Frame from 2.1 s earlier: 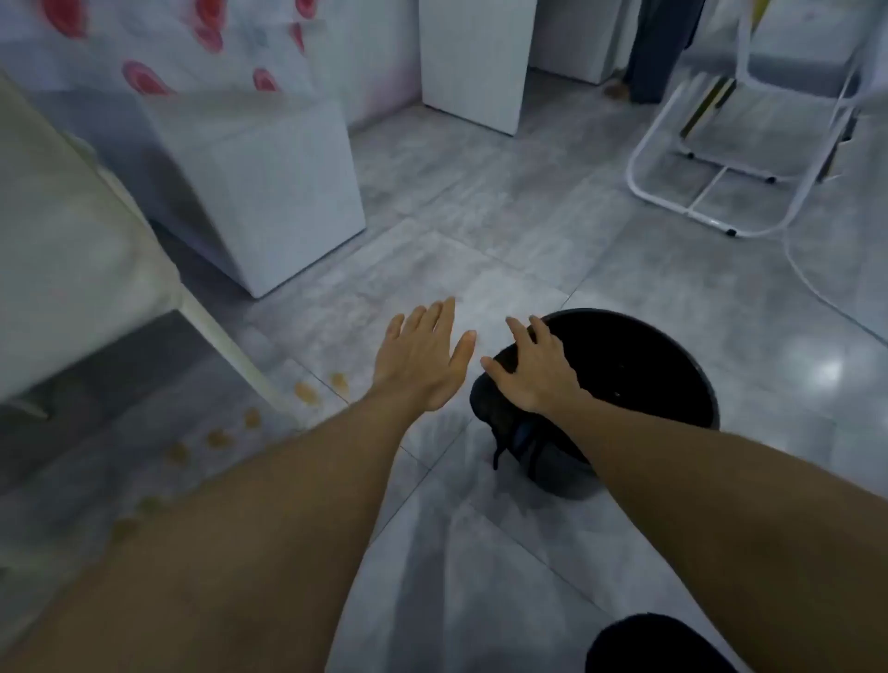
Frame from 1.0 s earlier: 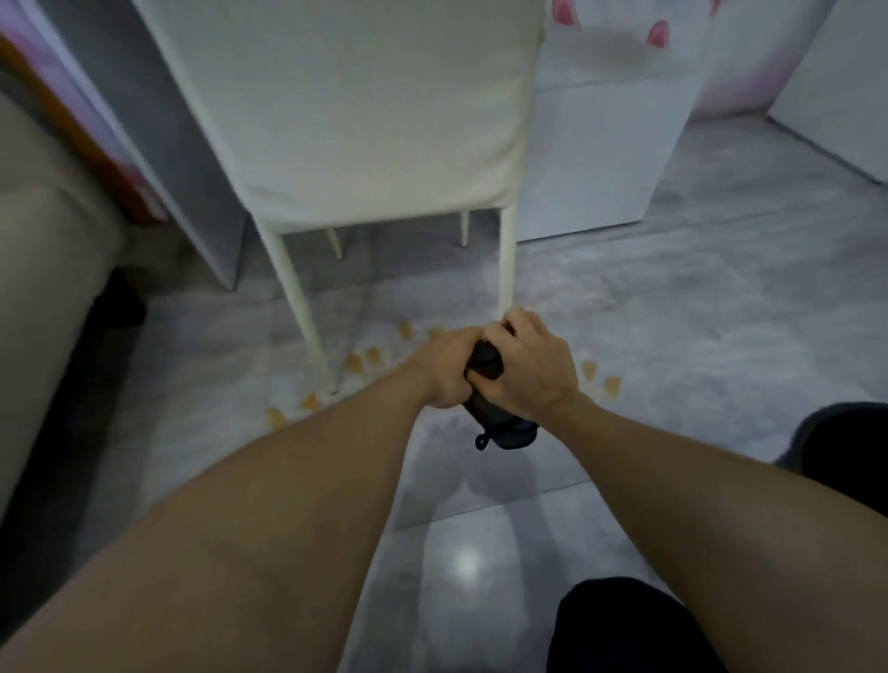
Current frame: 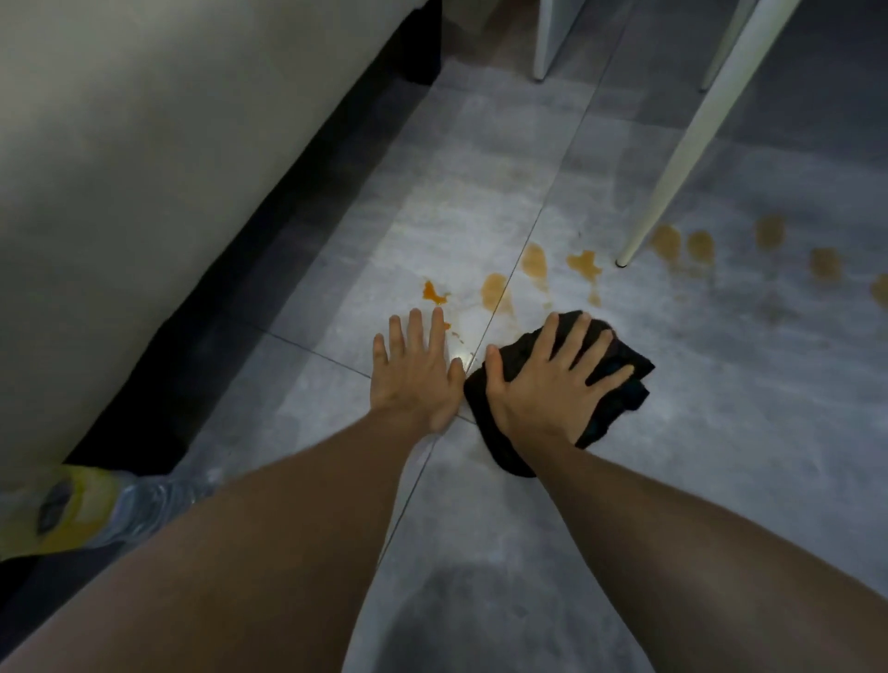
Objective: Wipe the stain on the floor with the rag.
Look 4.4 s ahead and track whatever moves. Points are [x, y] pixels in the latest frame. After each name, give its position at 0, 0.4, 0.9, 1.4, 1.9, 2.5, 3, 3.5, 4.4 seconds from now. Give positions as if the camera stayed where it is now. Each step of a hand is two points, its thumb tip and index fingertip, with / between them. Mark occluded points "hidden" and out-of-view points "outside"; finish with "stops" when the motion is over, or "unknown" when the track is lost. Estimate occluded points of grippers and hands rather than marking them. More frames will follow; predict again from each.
black rag: [552, 389] [536, 356] [498, 315] [473, 281] [449, 284] [482, 306] [562, 332] [563, 320] [536, 234]
left hand: [458, 354]/[433, 303] [426, 333]/[396, 299] [410, 335]/[393, 297] [408, 341]/[382, 300] [409, 340]/[384, 302] [412, 338]/[387, 299] [435, 339]/[417, 301] [473, 306]/[451, 273] [473, 294]/[460, 258]
right hand: [493, 347]/[557, 318] [480, 321]/[550, 288] [451, 295]/[485, 258] [426, 268]/[457, 233] [401, 275]/[424, 238] [427, 299]/[463, 256] [510, 314]/[542, 275] [514, 302]/[547, 262] [495, 223]/[524, 191]

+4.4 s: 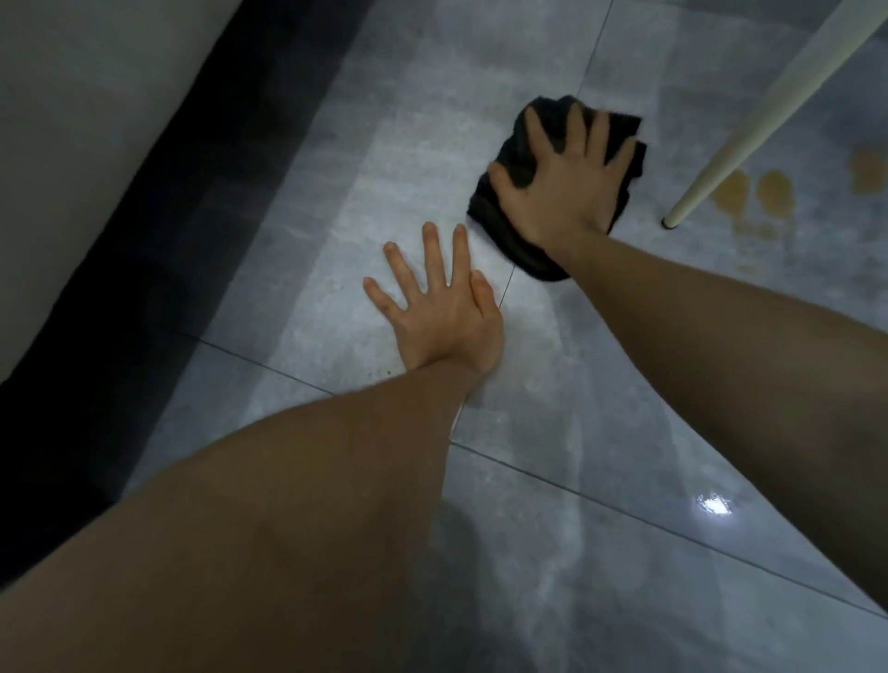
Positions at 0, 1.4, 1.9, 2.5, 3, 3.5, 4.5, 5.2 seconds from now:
black rag: [555, 186] [683, 399] [785, 411] [774, 307] [803, 237] [736, 170] [885, 351] outside
left hand: [472, 276]/[452, 225] [539, 323]/[518, 265] [642, 342]/[618, 282] [705, 250]/[649, 194] [699, 242]/[646, 187] [677, 242]/[648, 185] [686, 265]/[643, 227] [802, 267]/[780, 206]
right hand: [498, 172]/[534, 122] [624, 382]/[650, 311] [722, 376]/[768, 315] [721, 277]/[770, 241] [738, 213]/[776, 174] [674, 170]/[676, 134] [819, 325]/[848, 281] [869, 348]/outside

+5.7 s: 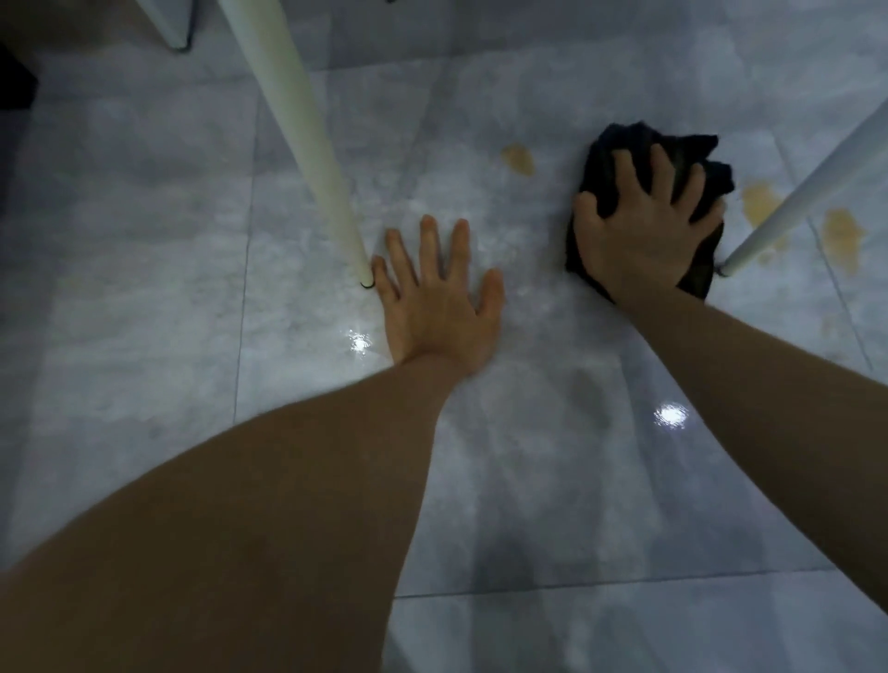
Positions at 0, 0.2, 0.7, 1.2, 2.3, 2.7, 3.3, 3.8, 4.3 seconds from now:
black rag: [647, 211] [533, 183] [581, 241] [673, 361] [823, 379] [857, 317] [821, 246] outside outside
left hand: [492, 271]/[456, 220] [491, 273]/[455, 221] [478, 272]/[454, 219] [482, 271]/[454, 220] [685, 365]/[668, 302] [720, 307]/[688, 248] [719, 307]/[685, 247] [716, 309]/[686, 250] [717, 310]/[685, 254]
right hand: [590, 199]/[625, 159] [477, 191]/[489, 149] [527, 256]/[532, 208] [610, 363]/[618, 307] [748, 361]/[773, 310] [786, 292]/[813, 249] [768, 243]/[756, 203] [846, 263]/[866, 223] [845, 358]/[861, 309]

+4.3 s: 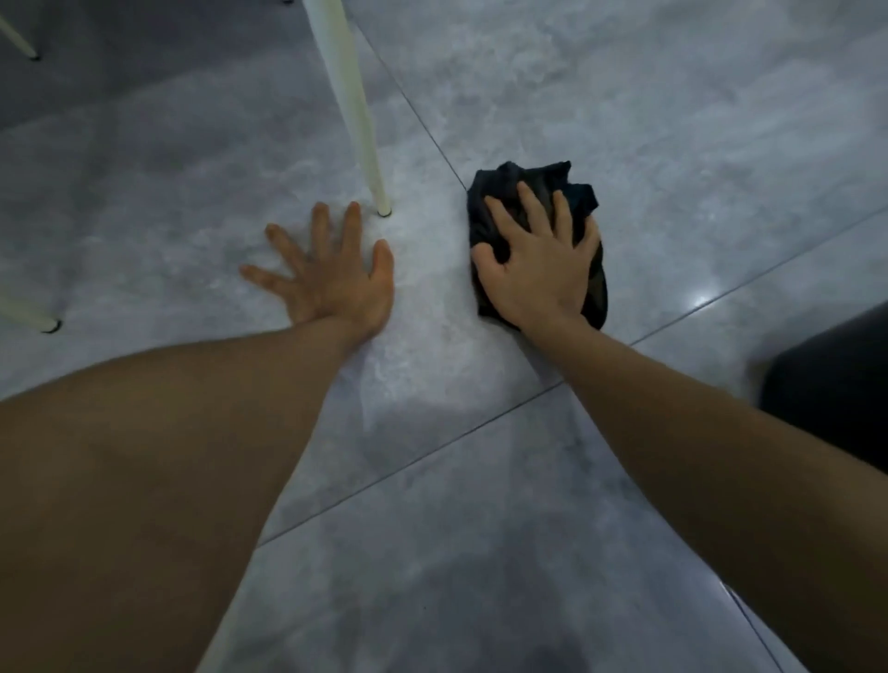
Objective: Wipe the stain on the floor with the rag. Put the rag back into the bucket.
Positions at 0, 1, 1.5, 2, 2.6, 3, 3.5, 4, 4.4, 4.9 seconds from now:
black rag: [536, 247] [533, 204] [537, 248] [519, 296] [334, 294] [220, 360] [205, 464] [222, 477] [328, 347] outside
left hand: [381, 244]/[351, 208] [453, 239]/[425, 193] [438, 235]/[425, 192] [390, 295]/[376, 251] [153, 383]/[114, 346] [78, 408]/[59, 365] [36, 412]/[48, 403] [119, 443]/[103, 448] [262, 266]/[257, 248] outside
right hand: [478, 248]/[488, 209] [485, 207]/[491, 171] [490, 259]/[487, 217] [468, 307]/[469, 259] [265, 309]/[276, 261] [160, 399]/[158, 346] [153, 501]/[125, 462] [133, 400]/[163, 379] [324, 217]/[348, 237] unknown

